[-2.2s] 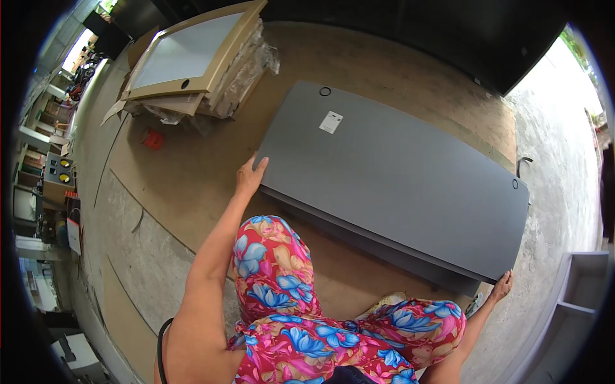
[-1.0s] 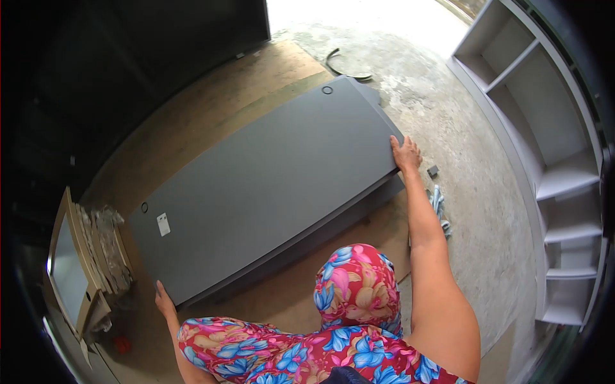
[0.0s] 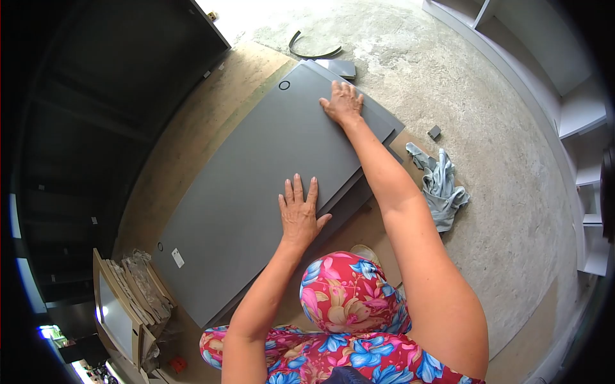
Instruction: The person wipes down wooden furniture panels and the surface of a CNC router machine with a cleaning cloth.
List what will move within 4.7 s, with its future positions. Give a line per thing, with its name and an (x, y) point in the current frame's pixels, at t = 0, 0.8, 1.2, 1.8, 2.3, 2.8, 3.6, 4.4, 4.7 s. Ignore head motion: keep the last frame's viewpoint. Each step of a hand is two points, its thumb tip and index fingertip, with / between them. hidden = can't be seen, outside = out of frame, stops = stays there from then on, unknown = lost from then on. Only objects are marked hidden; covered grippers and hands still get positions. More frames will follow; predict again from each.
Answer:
gray-blue cleaning cloth: (440, 187) (440, 187) (440, 187) (434, 191) (392, 180) (399, 163) (194, 253) (208, 201) (184, 249)
left hand: (326, 216)/(314, 180) (332, 197)/(322, 167) (334, 195)/(324, 165) (318, 212)/(311, 181) (290, 224)/(282, 198) (262, 241)/(255, 223) (242, 273)/(234, 269) (224, 290)/(222, 289) (209, 296)/(207, 289)
right hand: (322, 100)/(335, 86) (332, 90)/(353, 88) (332, 89)/(355, 88) (422, 171)/(441, 159) (382, 177)/(389, 164) (408, 150)/(417, 147) (222, 256)/(205, 254) (224, 190)/(216, 171) (207, 237)/(193, 215)

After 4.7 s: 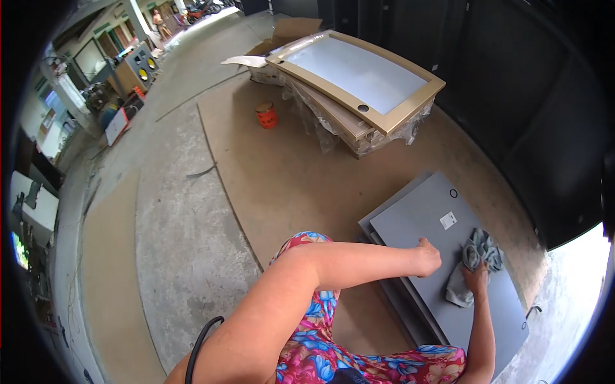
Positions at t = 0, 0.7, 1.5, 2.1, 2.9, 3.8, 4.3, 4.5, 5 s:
gray-blue cleaning cloth: (477, 261) (448, 204) (429, 167) (471, 165) (448, 217) (458, 220) stops
tan framed door with frosted pane: (354, 75) (354, 75) (354, 75) (354, 75) (354, 75) (343, 69) (338, 68) stops
left hand: (418, 270)/(423, 264) (411, 228)/(428, 222) (367, 191)/(371, 180) (404, 219)/(408, 207) (387, 143)/(392, 139) (328, 92)/(314, 106) (332, 92)/(313, 104) (333, 93)/(313, 104) (336, 95)/(313, 104)
right hand: (464, 270)/(482, 256) (435, 230)/(451, 215) (424, 158)/(433, 160) (475, 161)/(482, 168) (461, 186)/(474, 184) (410, 113)/(410, 125) (402, 112)/(399, 124) (404, 114)/(406, 123) (403, 114)/(407, 121)

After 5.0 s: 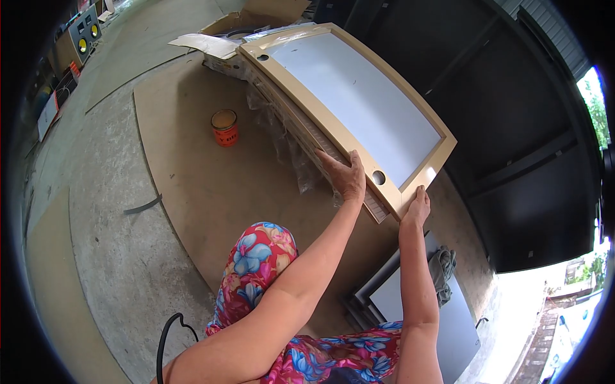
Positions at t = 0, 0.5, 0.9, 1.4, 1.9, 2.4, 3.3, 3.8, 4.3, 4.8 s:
gray-blue cleaning cloth: (442, 273) (442, 273) (442, 273) (442, 273) (442, 273) (442, 273) (442, 273) (442, 273) (432, 286) (437, 312)
left hand: (354, 152)/(315, 151) (356, 150)/(316, 151) (352, 149)/(316, 147) (358, 139)/(344, 138) (355, 137)/(342, 137) (359, 142)/(338, 141) (355, 149)/(312, 148) (396, 152)/(358, 126) (461, 229)/(467, 210) (404, 283)/(411, 268)
right hand: (422, 186)/(419, 189) (422, 183)/(414, 185) (415, 183)/(407, 183) (413, 181)/(418, 189) (417, 183)/(422, 191) (414, 182)/(420, 189) (412, 181)/(412, 181) (429, 189)/(439, 193) (413, 297)/(430, 290) (429, 308)/(439, 304)

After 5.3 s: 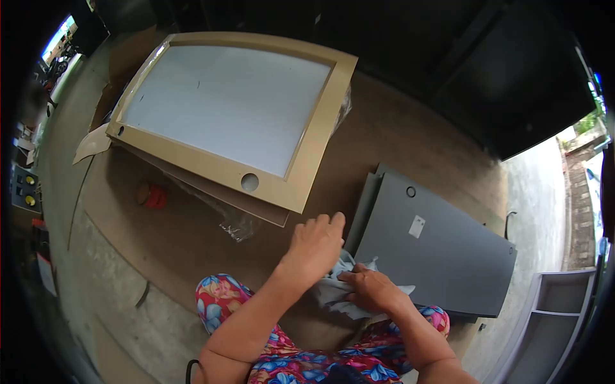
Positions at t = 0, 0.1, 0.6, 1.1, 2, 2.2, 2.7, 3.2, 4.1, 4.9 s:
gray-blue cleaning cloth: (346, 286) (352, 288) (333, 293) (437, 346) outside hidden hidden hidden hidden hidden
left hand: (338, 241)/(337, 218) (343, 251)/(342, 228) (346, 298)/(343, 276) (413, 379)/(415, 350) (478, 376)/(470, 345) (481, 373)/(473, 342) outside/(473, 366) (519, 374)/(517, 364) (555, 319)/(551, 314) (556, 328)/(552, 322)
right hand: (348, 297)/(340, 279) (351, 295)/(344, 278) (337, 324)/(339, 309) (431, 375)/(442, 349) unknown

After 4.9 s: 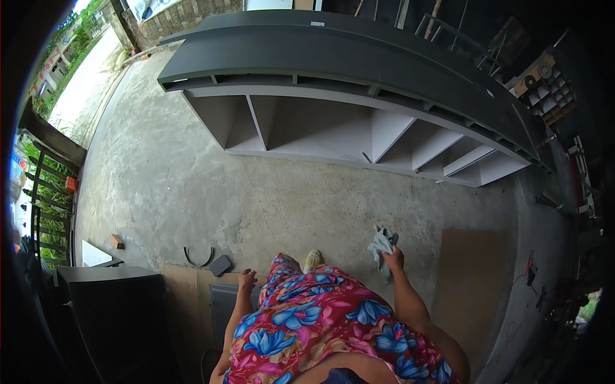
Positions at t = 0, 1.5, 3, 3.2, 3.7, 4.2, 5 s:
gray-blue cleaning cloth: (383, 246) (393, 68) (147, 72) (225, 33) (188, 47) (238, 1) (178, 30)
left hand: (254, 271)/(250, 269) (239, 232)/(235, 233) (178, 212)/(179, 216) (175, 209)/(177, 212) (175, 197)/(176, 201) (173, 186)/(174, 190) (171, 175)/(171, 181)
right hand: (382, 253)/(390, 247) (387, 67)/(407, 64) (153, 73)/(157, 67) (221, 33)/(228, 31) (183, 54)/(187, 49) outside (181, 31)/(182, 25)

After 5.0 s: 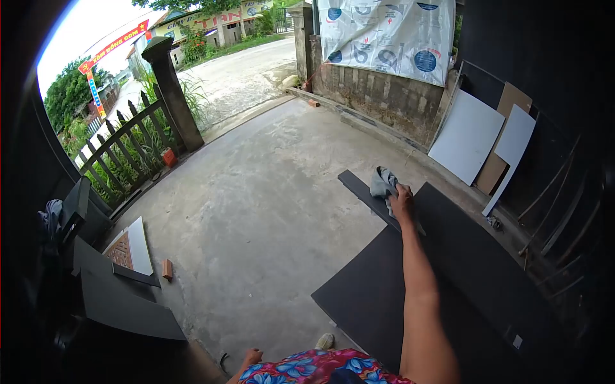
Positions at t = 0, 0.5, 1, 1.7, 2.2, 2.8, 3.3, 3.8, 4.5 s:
gray-blue cleaning cloth: (386, 187) (392, 258) (445, 304) (433, 322) (430, 328) stops
left hand: (261, 351)/(258, 349) (263, 358)/(262, 358) (255, 365)/(254, 363) outside (252, 371)/(252, 369) outside outside outside unknown
right hand: (390, 196)/(398, 184) (411, 274)/(422, 259) (434, 316)/(452, 308) (399, 328)/(422, 317) (310, 376)/(315, 367) outside outside outside unknown

